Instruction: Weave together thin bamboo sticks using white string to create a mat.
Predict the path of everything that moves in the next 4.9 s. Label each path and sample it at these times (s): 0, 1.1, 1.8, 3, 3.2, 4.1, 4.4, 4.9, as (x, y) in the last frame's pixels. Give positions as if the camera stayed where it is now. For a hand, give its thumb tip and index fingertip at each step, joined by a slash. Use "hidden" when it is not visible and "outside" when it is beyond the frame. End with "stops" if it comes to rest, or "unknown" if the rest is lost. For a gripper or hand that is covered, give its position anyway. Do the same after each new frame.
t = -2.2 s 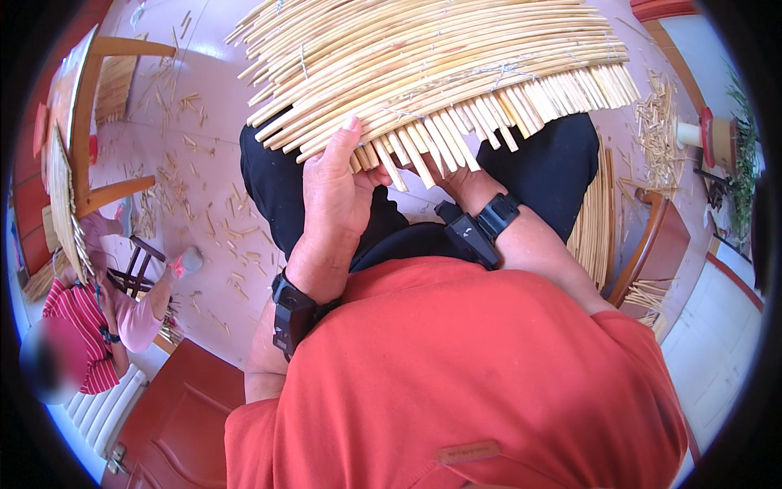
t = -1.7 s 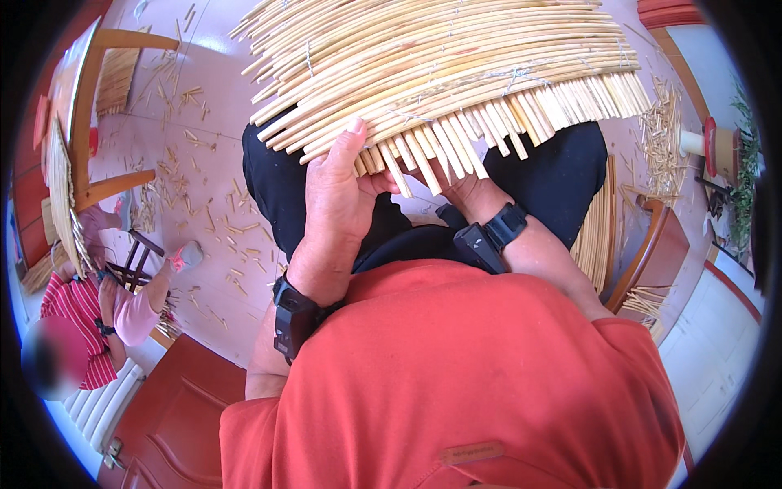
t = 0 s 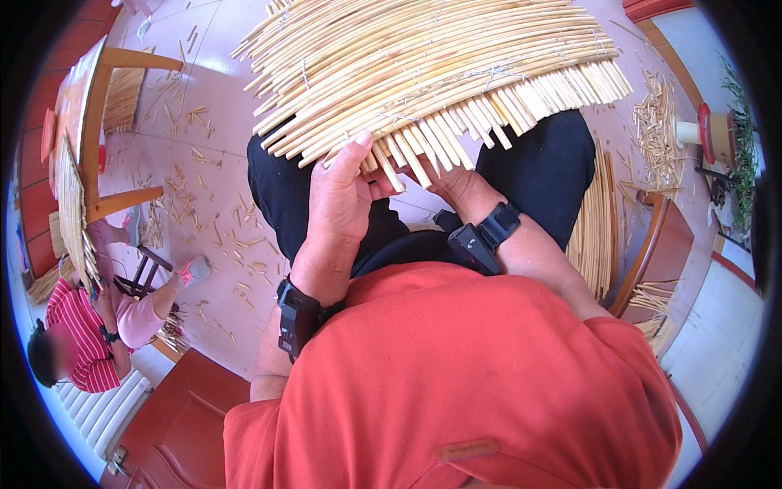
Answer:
bamboo stick mat: (428, 71) (430, 68) (431, 65) (533, 2) (669, 13) (458, 43) (454, 46) (441, 33)
white string: hidden hidden hidden hidden (367, 199) (384, 89) (371, 90) (381, 74)
left hand: (363, 134)/(377, 125) (363, 133)/(379, 122) (358, 125)/(369, 113) (305, 127)/(292, 86) (203, 165)/(127, 138) (346, 96)/(326, 88) (342, 97)/(319, 86) (345, 84)/(321, 78)
right hand: (407, 134)/(385, 111) (402, 129)/(381, 108) (392, 133)/(386, 115) (405, 116)/(382, 98) (437, 192)/(300, 169) (402, 93)/(395, 110) (382, 92)/(375, 102) (404, 60)/(394, 71)

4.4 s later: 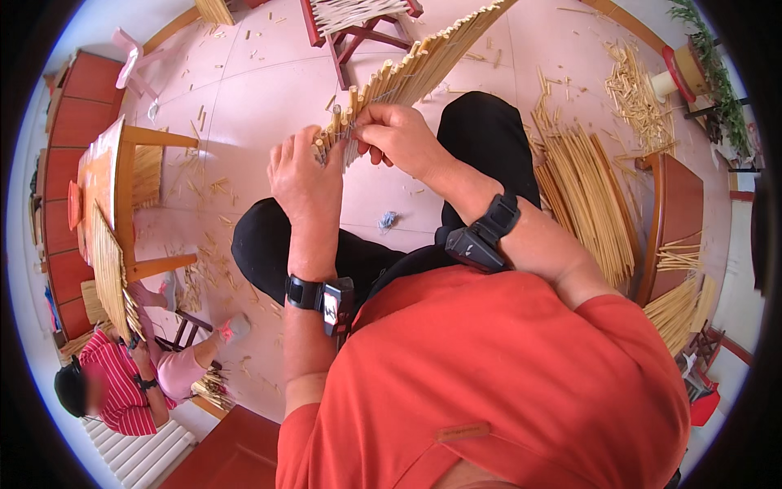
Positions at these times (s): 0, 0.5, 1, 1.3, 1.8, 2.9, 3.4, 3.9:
bamboo stick mat: (403, 79) (393, 73) (393, 73) (392, 74) (395, 68) (367, 96) (360, 92) (366, 102)
white string: (352, 128) (358, 115) (352, 119) (358, 130) (343, 124) (359, 152) (348, 120) (358, 144)
left hand: (333, 138)/(314, 133) (334, 130)/(315, 128) (337, 128)/(317, 127) (338, 128)/(316, 126) (336, 127)/(314, 126) (329, 143)/(313, 151) (338, 141)/(323, 148) (339, 140)/(327, 144)
right hand: (360, 128)/(358, 137) (371, 101)/(367, 111) (362, 119)/(363, 121) (375, 138)/(377, 132) (362, 116)/(363, 113) (372, 164)/(382, 164) (352, 120)/(353, 124) (366, 143)/(369, 140)

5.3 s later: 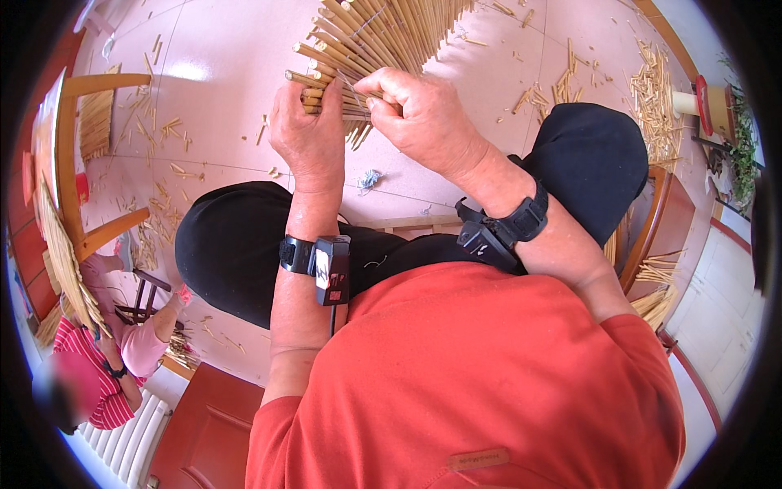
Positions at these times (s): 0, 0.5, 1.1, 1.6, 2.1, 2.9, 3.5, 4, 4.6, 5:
bamboo stick mat: (379, 39) (383, 35) (479, 88) (483, 86) (487, 74) (526, 67) (637, 297) (418, 58) (447, 73) (583, 244)
white string: (354, 93) (355, 81) (431, 175) (437, 173) (430, 161) (417, 139) hidden hidden hidden hidden
left hand: (335, 83)/(317, 89) (340, 83)/(321, 92) (387, 160)/(386, 140) (397, 156)/(400, 137) (386, 147)/(396, 125) (386, 145)/(388, 130) (299, 400)/(305, 458) (363, 175)/(374, 157) (376, 191)/(387, 178) (338, 348)/(357, 360)
right hand: (375, 101)/(363, 87) (375, 96)/(365, 82) (438, 166)/(424, 164) (445, 163)/(427, 164) (439, 153)/(423, 153) (440, 133)/(428, 149) (390, 294)/(388, 270) (417, 158)/(402, 133) (420, 164)/(405, 139) (443, 321)/(421, 302)

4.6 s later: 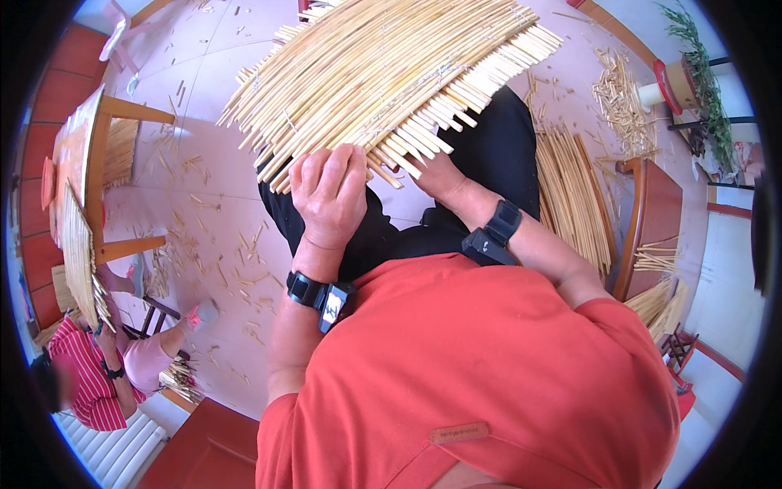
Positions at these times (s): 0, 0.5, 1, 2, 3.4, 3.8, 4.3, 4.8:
bamboo stick mat: (391, 79) (433, 96) (374, 104) (389, 59) (425, 121) (432, 109) (337, 9) (310, 7)
white string: hidden hidden hidden (384, 101) (408, 241) (359, 208) (251, 138) (219, 112)
left hand: (355, 164)/(360, 150) (314, 206)/(322, 186) (352, 160)/(353, 144) (319, 117)/(313, 101) (330, 203)/(345, 178) (325, 193)/(329, 173) (227, 148)/(208, 130) (202, 131)/(185, 109)
right hand: (394, 162)/(381, 144) (388, 197)/(370, 180) (373, 156)/(373, 152) (422, 98)/(423, 102) (450, 281)/(453, 275) (446, 200)/(454, 198) (298, 151)/(287, 136) (274, 129)/(247, 111)

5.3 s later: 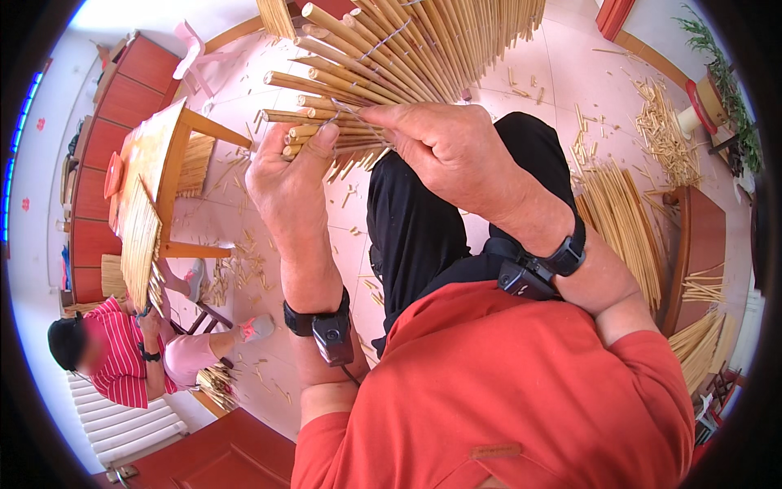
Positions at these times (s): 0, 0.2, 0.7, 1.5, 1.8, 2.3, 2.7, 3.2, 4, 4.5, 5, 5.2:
bamboo stick mat: (409, 55) (411, 57) (411, 58) (407, 60) (405, 63) (408, 65) (412, 62) (415, 97) (465, 144) (460, 133) (459, 145) (457, 146)
white string: (347, 112) (351, 114) (352, 111) (351, 114) (350, 115) (352, 115) (356, 110) (441, 130) hidden hidden hidden hidden
left hand: (330, 125)/(316, 106) (334, 123)/(322, 107) (336, 123)/(322, 107) (333, 124)/(323, 113) (332, 123)/(322, 113) (336, 127)/(324, 116) (338, 123)/(326, 111) (414, 126)/(397, 126) (411, 237)/(418, 223) (384, 226)/(385, 213) (407, 181)/(414, 176) (406, 179)/(414, 173)
right hand: (390, 133)/(373, 114) (390, 135)/(373, 116) (397, 132)/(379, 112) (395, 136)/(374, 118) (395, 136)/(374, 118) (398, 136)/(377, 120) (400, 133)/(379, 114) (460, 120)/(441, 108) (478, 231)/(467, 217) (459, 190)/(458, 197) (456, 198)/(449, 177) (457, 197)/(450, 179)

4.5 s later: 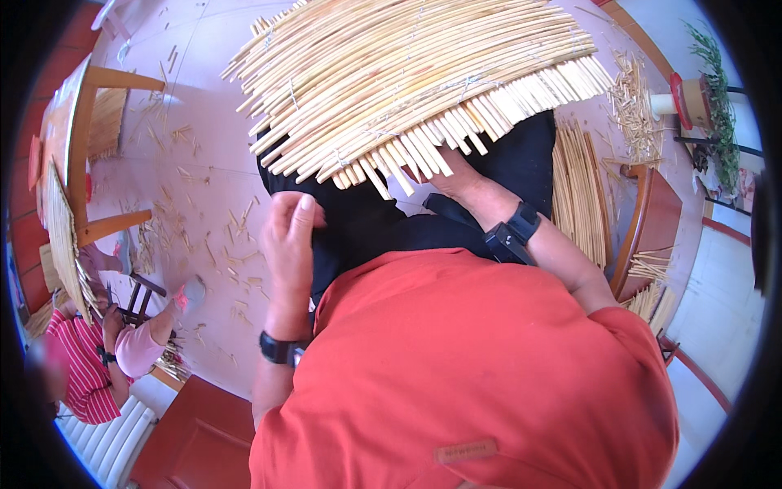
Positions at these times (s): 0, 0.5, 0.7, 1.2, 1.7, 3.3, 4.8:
bamboo stick mat: (409, 76) (407, 94) (405, 95) (404, 94) (402, 90) (411, 74) outside
left hand: (305, 202)/(305, 186) (334, 145)/(344, 134) (333, 143)/(345, 131) (332, 143)/(344, 131) (328, 142)/(347, 136) (355, 176)/(331, 143) outside
right hand: (401, 148)/(399, 155) (398, 160)/(390, 130) (398, 159)/(390, 132) (388, 169)/(380, 144) (384, 163)/(378, 135) (400, 167)/(393, 162) outside

